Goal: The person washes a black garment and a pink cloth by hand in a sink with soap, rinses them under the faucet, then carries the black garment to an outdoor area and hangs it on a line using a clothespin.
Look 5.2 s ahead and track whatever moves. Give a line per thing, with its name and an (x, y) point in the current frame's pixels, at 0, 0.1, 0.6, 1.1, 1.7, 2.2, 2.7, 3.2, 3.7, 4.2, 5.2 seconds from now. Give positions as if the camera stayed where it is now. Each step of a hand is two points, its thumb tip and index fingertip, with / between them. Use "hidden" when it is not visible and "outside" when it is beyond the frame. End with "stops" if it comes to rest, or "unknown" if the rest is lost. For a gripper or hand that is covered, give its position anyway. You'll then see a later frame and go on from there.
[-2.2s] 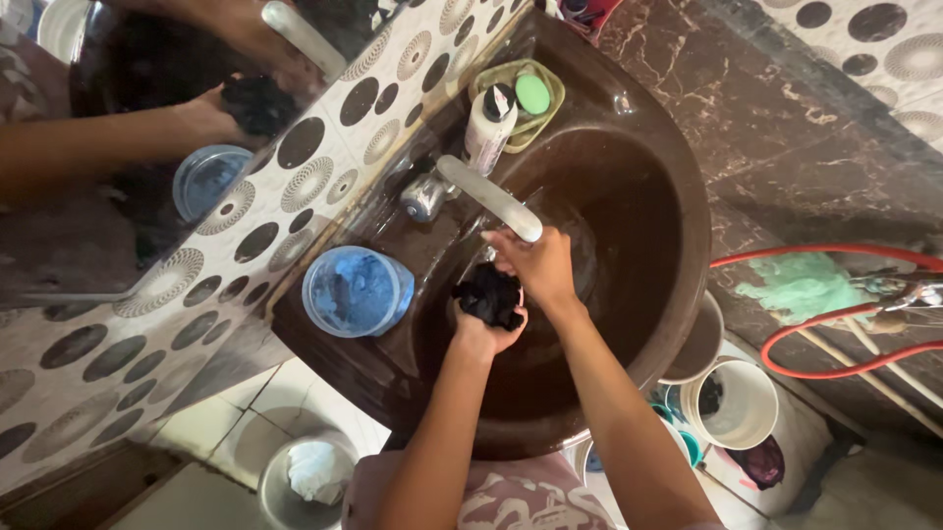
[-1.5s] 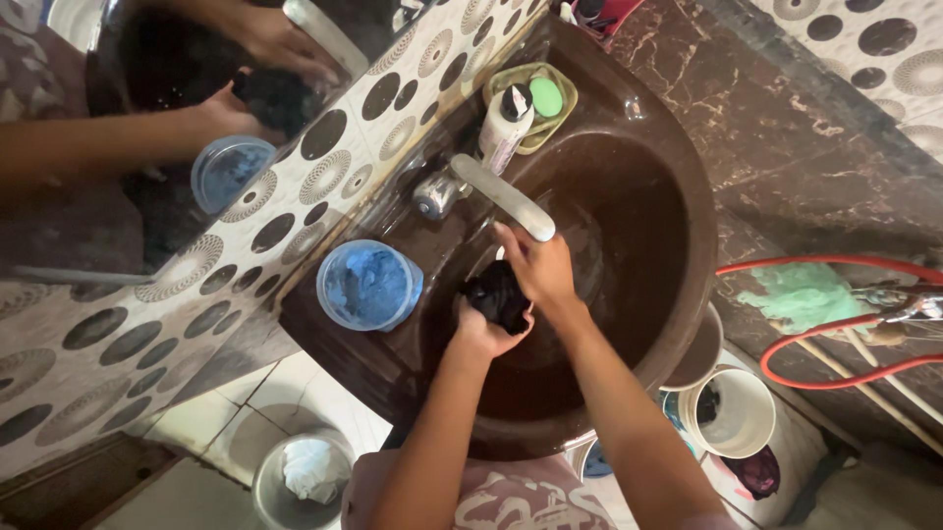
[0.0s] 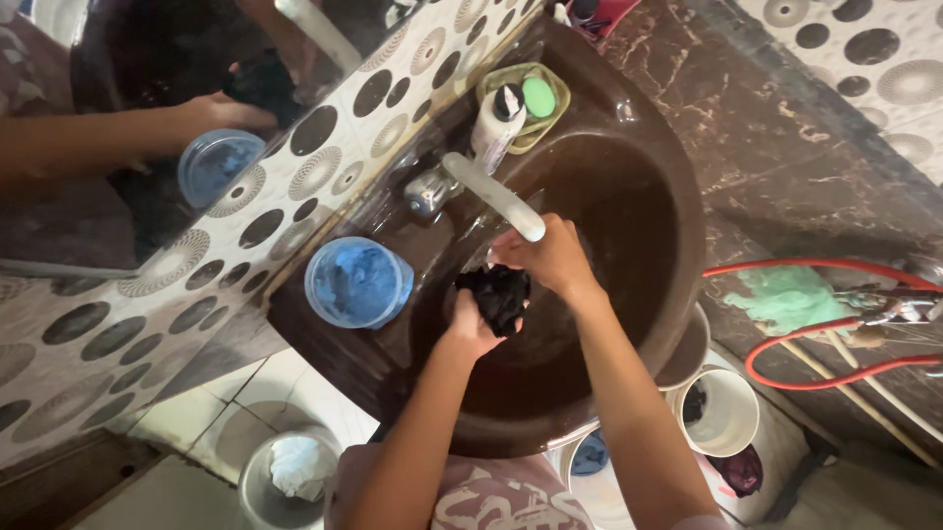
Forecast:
black garment: (497, 296) (495, 295) (536, 255) (623, 239) (699, 229) (712, 230) (703, 232) (688, 231) (697, 230) (628, 252) (508, 257)
left hand: (479, 280)/(508, 278) (477, 274)/(509, 275) (517, 233)/(523, 225) (529, 228)/(525, 225) (548, 241)/(541, 243) (537, 255)/(523, 246) (534, 265)/(517, 278) (560, 221)/(548, 230) (585, 211)/(563, 223) (568, 304)/(577, 255) (485, 277)/(494, 246)
right hand: (501, 257)/(503, 246) (500, 250)/(506, 250) (561, 261)/(548, 260) (730, 246)/(704, 243) (832, 233)/(817, 208) (824, 243)/(805, 219) (815, 236)/(790, 218) (797, 235)/(773, 217) (807, 235)/(783, 219) (678, 210)/(661, 225) (525, 223)/(522, 211)

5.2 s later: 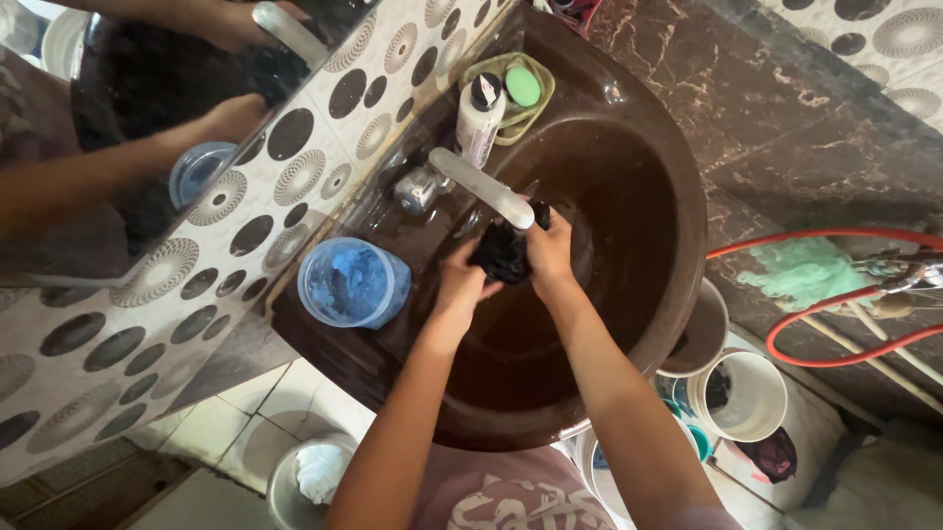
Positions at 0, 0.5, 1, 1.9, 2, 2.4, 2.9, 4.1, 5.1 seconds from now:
black garment: (505, 250) hidden hidden (525, 261) (526, 262) (525, 265) (506, 284) (560, 253) (616, 280)
left hand: (484, 272)/(491, 241) (480, 214)/(514, 200) (534, 225)/(536, 220) (510, 258)/(528, 256) (506, 256)/(524, 255) (496, 241)/(512, 242) (511, 244)/(520, 250) (544, 215)/(537, 217) (571, 152)/(570, 180)
right hand: (519, 215)/(515, 203) (481, 206)/(488, 204) (506, 221)/(509, 221) (417, 179)/(403, 184) (420, 181)/(408, 182) (420, 203)/(431, 214) (467, 198)/(475, 198) (589, 235)/(552, 236) (667, 267)/(646, 256)

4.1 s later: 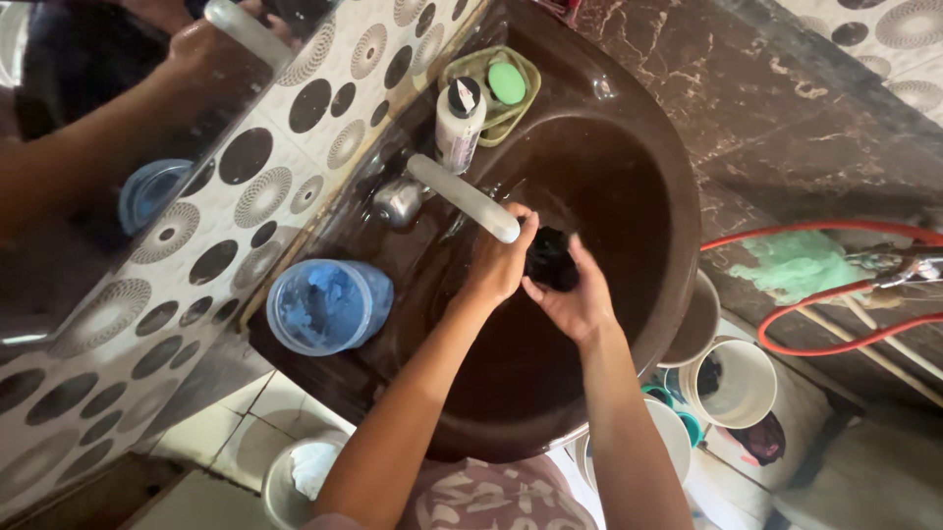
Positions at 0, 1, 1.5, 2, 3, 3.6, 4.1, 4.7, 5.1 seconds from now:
black garment: (551, 258) (610, 286) (585, 265) (559, 252) (549, 265) (597, 258) (592, 268) (617, 257) (614, 288)
left hand: (534, 220)/(528, 221) (562, 149)/(561, 179) (526, 226)/(531, 207) (528, 270)/(520, 260) (522, 236)/(520, 240) (525, 220)/(509, 203) (526, 207)/(521, 215) (525, 230)/(524, 210) (598, 306)/(613, 253)
right hand: (581, 239)/(544, 240) (663, 274)/(640, 260) (622, 259)/(617, 249) (593, 227)/(598, 231) (589, 242)/(591, 262) (670, 220)/(680, 256) (690, 230)/(683, 246) (716, 250)/(694, 242) (610, 275)/(639, 259)

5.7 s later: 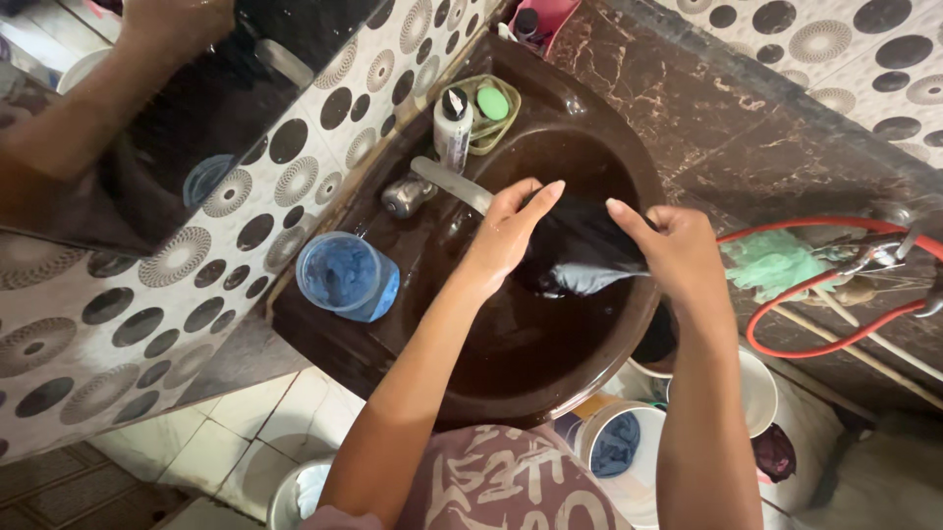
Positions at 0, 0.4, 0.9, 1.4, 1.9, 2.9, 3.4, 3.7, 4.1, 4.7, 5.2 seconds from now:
black garment: (581, 247) (610, 213) (594, 245) (607, 227) (564, 223) (517, 241) (493, 246) (465, 244) (481, 276) hidden hidden
left hand: (558, 188)/(545, 217) (553, 177)/(551, 170) (572, 233)/(546, 188) (531, 297)/(515, 269) (549, 237)/(542, 224) (509, 224)/(508, 218) (503, 273)/(490, 213) (492, 252)/(489, 261) (481, 269)/(483, 269) (513, 276)/(513, 264) (509, 260)/(503, 245)
right hand: (619, 209)/(659, 253) (699, 224)/(702, 182) (645, 227)/(661, 167) (660, 181)/(692, 158) (593, 206)/(598, 205) (520, 232)/(500, 231) (492, 224)/(487, 213) (454, 215)/(464, 223) (468, 217)/(474, 218) (479, 233)/(475, 227) (483, 229)/(475, 222)

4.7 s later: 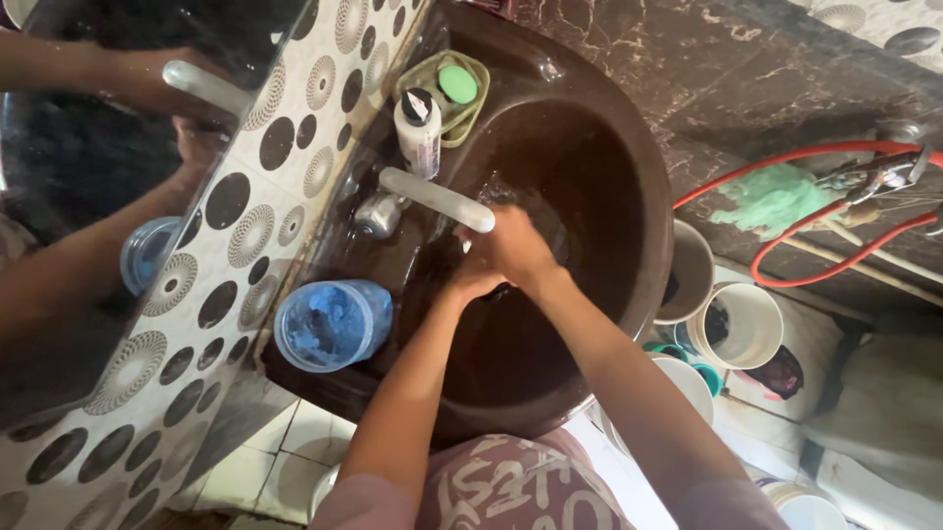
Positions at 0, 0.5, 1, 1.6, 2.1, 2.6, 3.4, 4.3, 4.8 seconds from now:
black garment: hidden hidden hidden (509, 228) (527, 229) (506, 254) (541, 263) stops
left hand: (510, 266)/(508, 251) (503, 248)/(494, 233) (510, 248)/(490, 223) (491, 200)/(475, 205) (500, 219)/(491, 225) (462, 225)/(483, 223) (511, 303)/(484, 254) (517, 300)/(487, 272) (546, 295)/(505, 233)
right hand: (469, 237)/(463, 231) (471, 228)/(461, 221) (473, 248)/(467, 248) (514, 220)/(538, 195) (585, 216)/(557, 215) (545, 238)/(564, 213) (625, 211)/(638, 220) (613, 260)/(601, 243) (609, 225)/(590, 241)

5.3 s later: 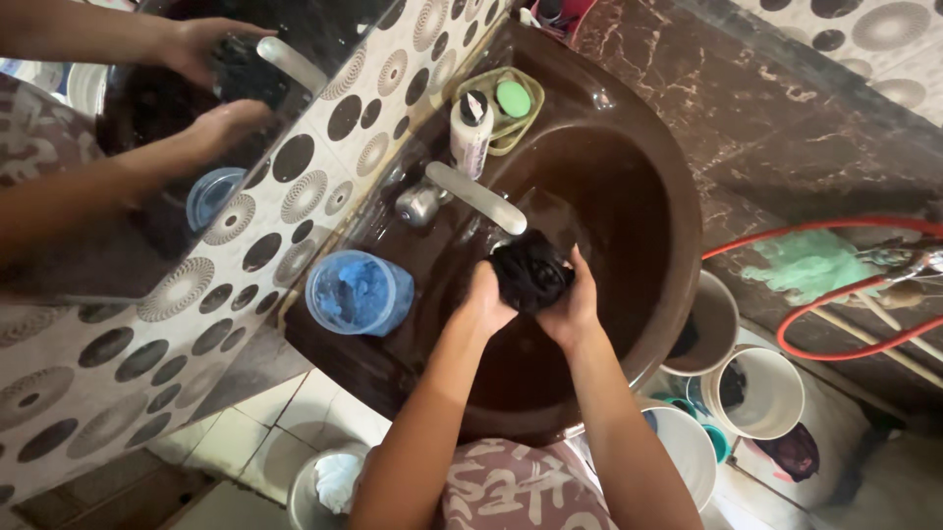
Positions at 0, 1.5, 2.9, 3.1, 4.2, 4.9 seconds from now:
black garment: (529, 272) (536, 230) hidden hidden (523, 267) (577, 248)
left hand: (511, 255)/(533, 247) (534, 208)/(532, 211) (525, 266)/(519, 241) (535, 254)/(530, 231) (506, 227)/(532, 226) (537, 260)/(539, 233)
right hand: (574, 246)/(533, 245) (563, 199)/(539, 214) (494, 254)/(483, 240) (506, 250)/(501, 229) (537, 266)/(546, 234) (612, 229)/(626, 234)

